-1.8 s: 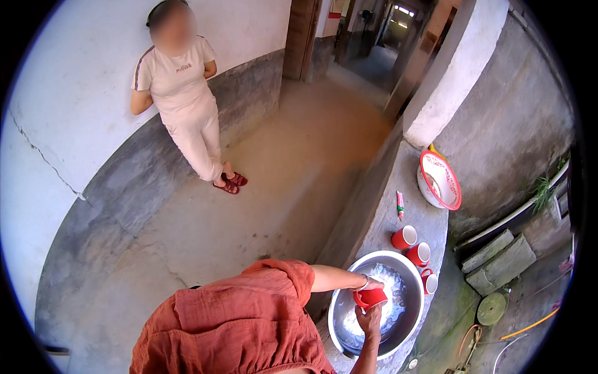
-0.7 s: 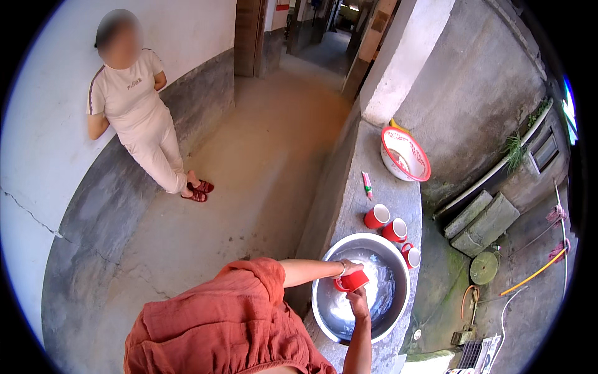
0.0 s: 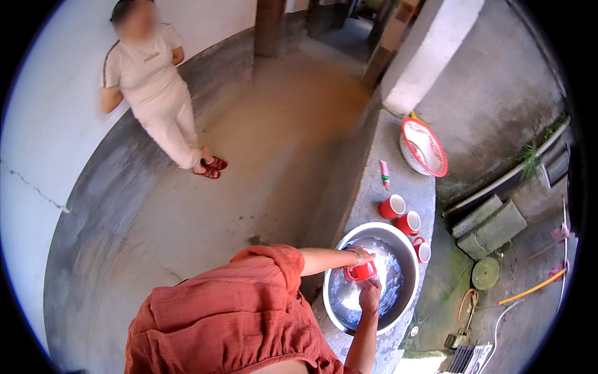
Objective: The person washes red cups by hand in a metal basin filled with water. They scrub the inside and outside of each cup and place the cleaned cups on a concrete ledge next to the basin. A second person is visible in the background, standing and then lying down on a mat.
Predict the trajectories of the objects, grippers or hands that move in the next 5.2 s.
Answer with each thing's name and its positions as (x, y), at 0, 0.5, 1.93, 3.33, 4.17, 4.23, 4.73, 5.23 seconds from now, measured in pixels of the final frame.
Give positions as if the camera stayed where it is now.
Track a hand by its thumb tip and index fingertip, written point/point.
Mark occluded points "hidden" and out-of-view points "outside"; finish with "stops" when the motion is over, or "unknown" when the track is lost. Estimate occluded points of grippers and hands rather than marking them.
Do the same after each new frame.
red mug with white inside: (362, 270) (364, 276) (357, 262) (360, 258) (356, 273) (356, 271) (354, 268) (364, 259)
left hand: (377, 253)/(362, 259) (375, 255)/(372, 255) (368, 242)/(360, 244) (366, 242)/(362, 245) (367, 259)/(363, 261) (367, 259)/(362, 261) (365, 255)/(364, 256) (367, 244)/(366, 244)
right hand: (362, 281)/(364, 274) (378, 274)/(369, 270) (376, 267)/(370, 268) (374, 271)/(363, 267) (355, 290)/(351, 277) (356, 289)/(350, 277) (354, 280)/(352, 266) (374, 283)/(375, 283)

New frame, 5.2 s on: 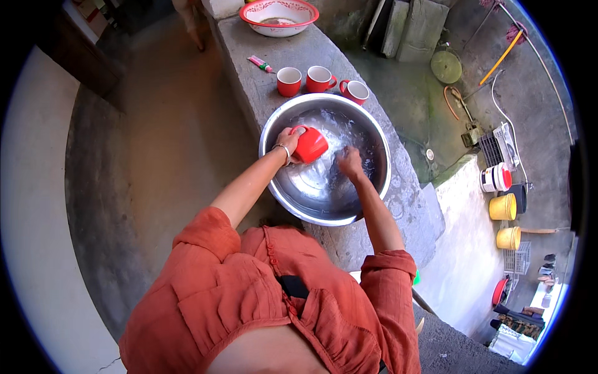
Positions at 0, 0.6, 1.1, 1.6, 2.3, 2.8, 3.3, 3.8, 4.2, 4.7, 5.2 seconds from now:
red mug with white inside: (309, 145) (315, 151) (300, 168) (310, 167) (317, 163) (308, 164) (309, 161) (304, 164) (308, 165) (309, 162) (311, 162)
left hand: (298, 132)/(298, 132) (308, 154)/(307, 143) (303, 167)/(302, 162) (314, 168)/(310, 163) (321, 167)/(321, 163) (311, 161)/(313, 155) (307, 162)/(309, 157) (312, 166)/(302, 154) (310, 156)/(308, 156) (310, 154)/(304, 151) (312, 156)/(312, 148)
right hand: (341, 155)/(343, 154) (327, 132)/(321, 130) (303, 155)/(305, 143) (328, 141)/(323, 140) (326, 146)/(320, 148) (314, 148)/(310, 144) (329, 155)/(326, 151) (323, 148)/(318, 147) (318, 150)/(317, 146) (323, 167)/(320, 165) (333, 148)/(330, 140)

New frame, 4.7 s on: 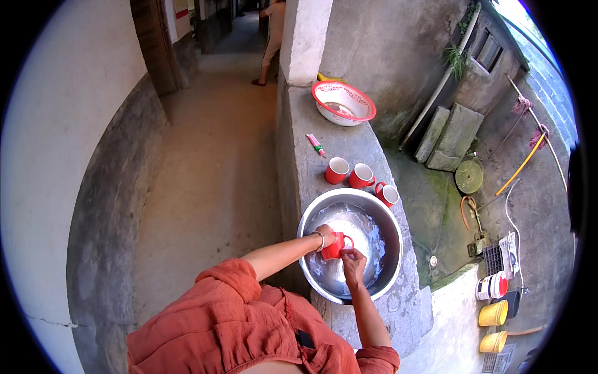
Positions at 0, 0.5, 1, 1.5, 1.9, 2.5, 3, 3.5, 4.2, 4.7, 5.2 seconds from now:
left hand: (336, 239)/(332, 235) (337, 241)/(339, 235) (332, 238)/(331, 232) (340, 248)/(339, 222) (330, 251)/(345, 230) (333, 242)/(342, 231) (332, 242)/(342, 233) (332, 241)/(341, 231) (330, 239)/(341, 230) (329, 237)/(340, 229) (333, 231)/(335, 222)
right hand: (345, 253)/(343, 251) (357, 240)/(356, 232) (346, 249)/(344, 246) (338, 242)/(341, 243) (351, 240)/(351, 241) (337, 256)/(334, 246) (329, 253)/(325, 240) (337, 242)/(333, 234) (334, 243)/(332, 232) (334, 242)/(330, 234) (326, 253)/(325, 242)

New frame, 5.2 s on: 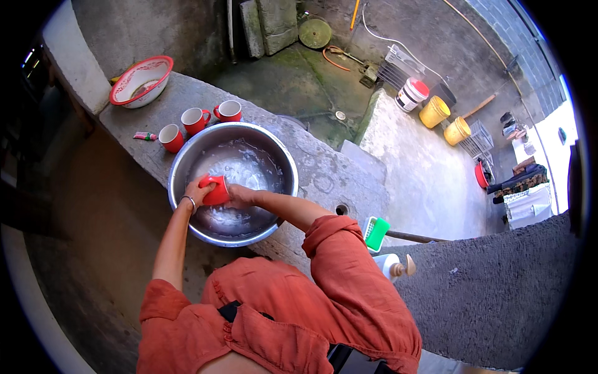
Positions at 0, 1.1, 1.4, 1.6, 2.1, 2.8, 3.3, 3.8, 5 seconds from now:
red mug with white inside: (215, 191) (218, 188) (220, 187) (220, 188) (213, 183) (215, 177) (205, 182) (213, 185) (216, 186)
left hand: (213, 184)/(210, 176) (210, 178)/(209, 179) (211, 177)/(209, 177) (211, 179)/(208, 179) (206, 170)/(211, 171) (209, 166)/(210, 167) (194, 169)/(203, 179) (198, 169)/(217, 172) (204, 181)/(214, 175)
right hand: (227, 206)/(216, 199) (223, 204)/(215, 193) (221, 206)/(216, 195) (229, 206)/(220, 192) (210, 178)/(210, 178) (218, 172)/(213, 170) (240, 184)/(235, 182) (215, 191)/(216, 190) (222, 180)/(221, 177)

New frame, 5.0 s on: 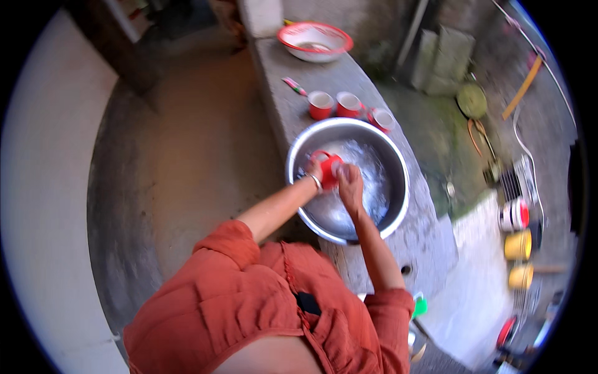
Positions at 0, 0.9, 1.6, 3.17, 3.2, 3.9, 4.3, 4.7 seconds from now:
red mug with white inside: (330, 171) (335, 177) (334, 178) (334, 175) (333, 175) (333, 173) (339, 159) (343, 162)
left hand: (321, 159)/(333, 161) (321, 167)/(325, 168) (320, 165)/(321, 168) (340, 158)/(329, 165) (340, 160)/(327, 165) (334, 147)/(343, 164) (339, 145)/(339, 150) (335, 141)/(341, 151)
right hand: (341, 171)/(341, 168) (353, 176)/(357, 172) (362, 176)/(369, 163) (335, 189)/(334, 178) (338, 192)/(335, 182) (336, 175)/(332, 175) (343, 166)/(339, 163) (334, 170)/(338, 167)

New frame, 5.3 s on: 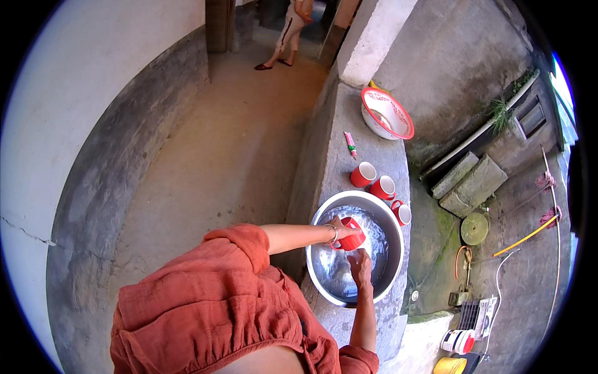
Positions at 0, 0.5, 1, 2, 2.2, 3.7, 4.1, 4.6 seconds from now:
left hand: (359, 230)/(340, 225) (355, 226)/(341, 234) (357, 228)/(338, 221) (361, 220)/(353, 229) (361, 218)/(359, 234) (359, 225)/(361, 232) (363, 231)/(359, 233) (355, 229)/(340, 229)
right hand: (350, 258)/(357, 250) (350, 241)/(351, 237) (353, 249)/(347, 246) (362, 242)/(357, 235) (350, 246)/(351, 243) (356, 240)/(354, 234) (364, 242)/(359, 234) (351, 254)/(351, 249)

